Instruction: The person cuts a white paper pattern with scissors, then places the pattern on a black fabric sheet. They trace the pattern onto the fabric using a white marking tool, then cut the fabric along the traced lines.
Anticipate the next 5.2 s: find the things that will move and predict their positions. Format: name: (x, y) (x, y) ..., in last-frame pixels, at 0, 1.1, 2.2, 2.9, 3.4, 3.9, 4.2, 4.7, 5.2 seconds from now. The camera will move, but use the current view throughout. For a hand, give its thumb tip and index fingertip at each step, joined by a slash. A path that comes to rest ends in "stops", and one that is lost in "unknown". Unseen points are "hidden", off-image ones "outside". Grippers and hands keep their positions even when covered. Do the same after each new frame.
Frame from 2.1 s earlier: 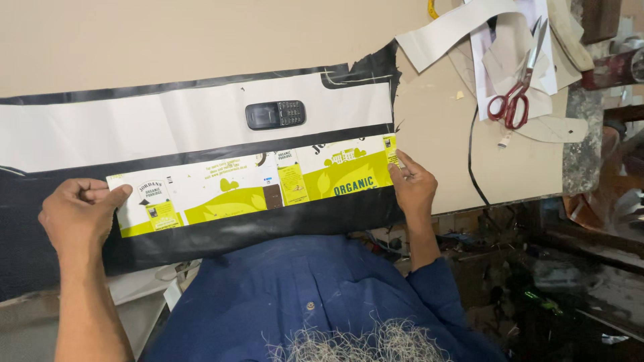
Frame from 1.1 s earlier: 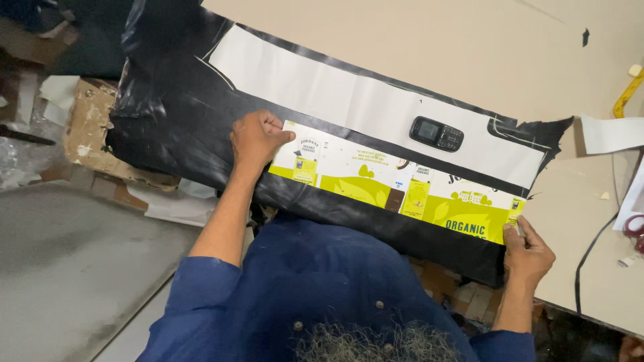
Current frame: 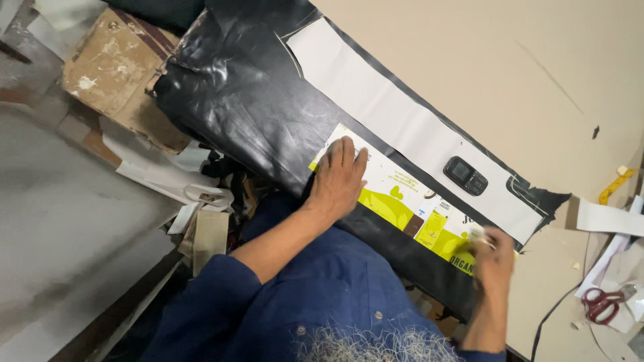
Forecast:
green and white cardboard strip: (411, 207) (405, 203) (402, 206) (411, 220) (350, 177) (343, 178) stops
pale tailor's chalk: (487, 241) hidden (487, 274) (486, 269) (435, 244) (432, 250) (431, 247) stops
left hand: (362, 181)/(362, 151) (360, 213)/(365, 179) (325, 161)/(313, 124) (318, 202)/(329, 163) (257, 153)/(253, 107) (259, 154)/(256, 108) (255, 152)/(252, 107) (257, 150)/(249, 106) (252, 156)/(247, 108)
right hand: (474, 235)/(480, 227) (369, 154)/(367, 142) (484, 272)/(487, 272) (483, 266)/(486, 270) (429, 239)/(434, 242) (429, 246)/(435, 247) (427, 243)/(433, 244) stops

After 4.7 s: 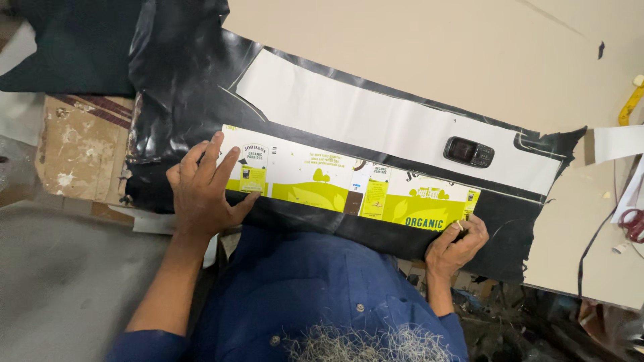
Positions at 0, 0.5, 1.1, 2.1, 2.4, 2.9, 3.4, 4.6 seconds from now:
green and white cardboard strip: (350, 187) (350, 187) (347, 193) (331, 198) (328, 198) (318, 199) (318, 199) (368, 191)
pale tailor's chalk: (460, 226) (459, 223) hidden (277, 152) (300, 162) (256, 138) (250, 137) hidden
left hand: (256, 192)/(233, 153) (254, 199)/(232, 156) (252, 199)/(231, 157) (261, 197)/(273, 163) (257, 186)/(257, 153) (238, 142)/(242, 115) (237, 142)/(238, 114) (260, 172)/(257, 149)
right hand: (455, 224)/(460, 223) (456, 219)/(462, 219) (441, 211)/(446, 209) (291, 156)/(290, 147) (311, 161)/(312, 151) (270, 139)/(261, 128) (260, 138)/(255, 128) (478, 240)/(472, 234)

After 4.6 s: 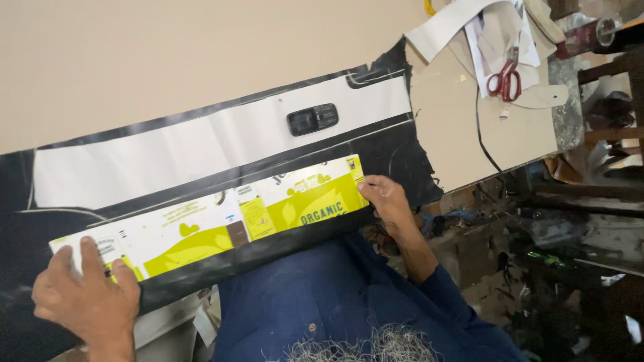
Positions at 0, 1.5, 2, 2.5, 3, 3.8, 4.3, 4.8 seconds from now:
green and white cardboard strip: (221, 219) (433, 4) stops
white paper pattern: (226, 141) (226, 141) (226, 141) (226, 141) (226, 141) (235, 144) (230, 153) (232, 155)
left hand: (116, 269)/(90, 256) (320, 167)/(305, 147) (319, 172)/(302, 152) (246, 155)/(183, 174) (258, 148)/(202, 162) (258, 149)/(200, 162) (145, 176)/(86, 188) (137, 179)/(75, 180)
right hand: (360, 188)/(359, 184) (498, 105)/(498, 95) (492, 97)/(500, 84) (486, 105)/(485, 105) (487, 97)/(492, 86) (307, 153)/(290, 130) (306, 161)/(286, 136) (308, 163)/(291, 136)

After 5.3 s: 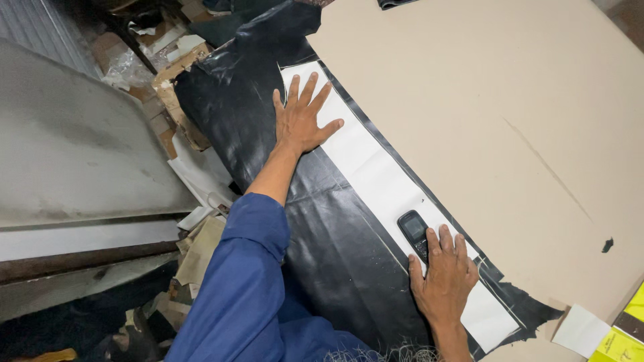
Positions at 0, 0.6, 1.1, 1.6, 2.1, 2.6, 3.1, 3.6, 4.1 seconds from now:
white paper pattern: (384, 187) (382, 183) (387, 170) (387, 172) (387, 172) (387, 172) (382, 167) (385, 172) (386, 175)
left hand: (342, 124)/(329, 85) (342, 117)/(327, 77) (354, 105)/(332, 63) (348, 106)/(327, 65) (361, 110)/(338, 67) (349, 110)/(325, 68) (363, 110)/(334, 66) (355, 110)/(331, 68) (350, 110)/(330, 67)
right hand: (413, 257)/(431, 231) (410, 254)/(432, 228) (492, 305)/(525, 293) outside outside (484, 318)/(513, 302) (476, 310)/(498, 304) (490, 310)/(513, 313) (487, 310)/(513, 313)

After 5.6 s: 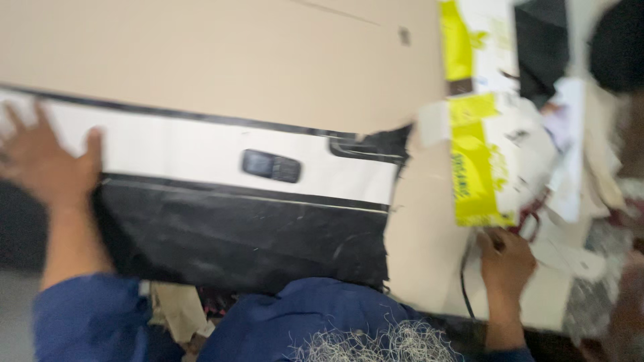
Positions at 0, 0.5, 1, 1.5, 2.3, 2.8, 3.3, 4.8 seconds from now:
white paper pattern: (196, 151) (196, 151) (196, 151) (196, 151) (196, 151) (244, 59) (212, 50) (311, 57)
black mobile phone: (271, 166) (271, 166) (271, 166) (271, 166) (270, 174) (301, 139) (368, 87) (368, 87)
pale tailor's chalk: hidden (477, 250) (214, 159) (187, 147) hidden hidden (398, 88) (398, 88)
black leather-like fabric sheet: (176, 211) (176, 211) (176, 211) (176, 211) (176, 211) (176, 211) (176, 211) (174, 184)
right hand: (480, 234)/(489, 232) (470, 245)/(482, 242) (236, 154)/(230, 143) (212, 138)/(205, 135) (274, 192)/(276, 159) (301, 155)/(310, 123) (338, 126)/(341, 94) unknown

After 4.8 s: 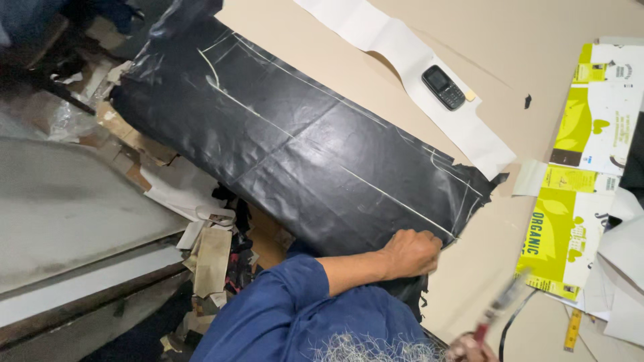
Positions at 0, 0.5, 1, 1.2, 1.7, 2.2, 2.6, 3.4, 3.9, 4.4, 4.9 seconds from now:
red-handled scissors: hidden (448, 336) (468, 290) (469, 289) (471, 287) (485, 271) (491, 262) (482, 251) (496, 296) (452, 269) (441, 263)
black leather-like fabric sheet: (287, 141) (314, 157) (332, 167) (335, 167) (341, 169) (340, 167) (347, 167) (317, 182) (276, 173) (274, 182) (278, 180)
left hand: (433, 255)/(427, 248) (466, 292)/(466, 282) (466, 272)/(471, 256) (466, 273)/(471, 257) (468, 273)/(473, 257) (464, 273)/(470, 256) (479, 199)/(497, 182) (406, 237)/(421, 224) (389, 297)/(383, 281) (314, 236)/(302, 226) (263, 200)/(236, 189)

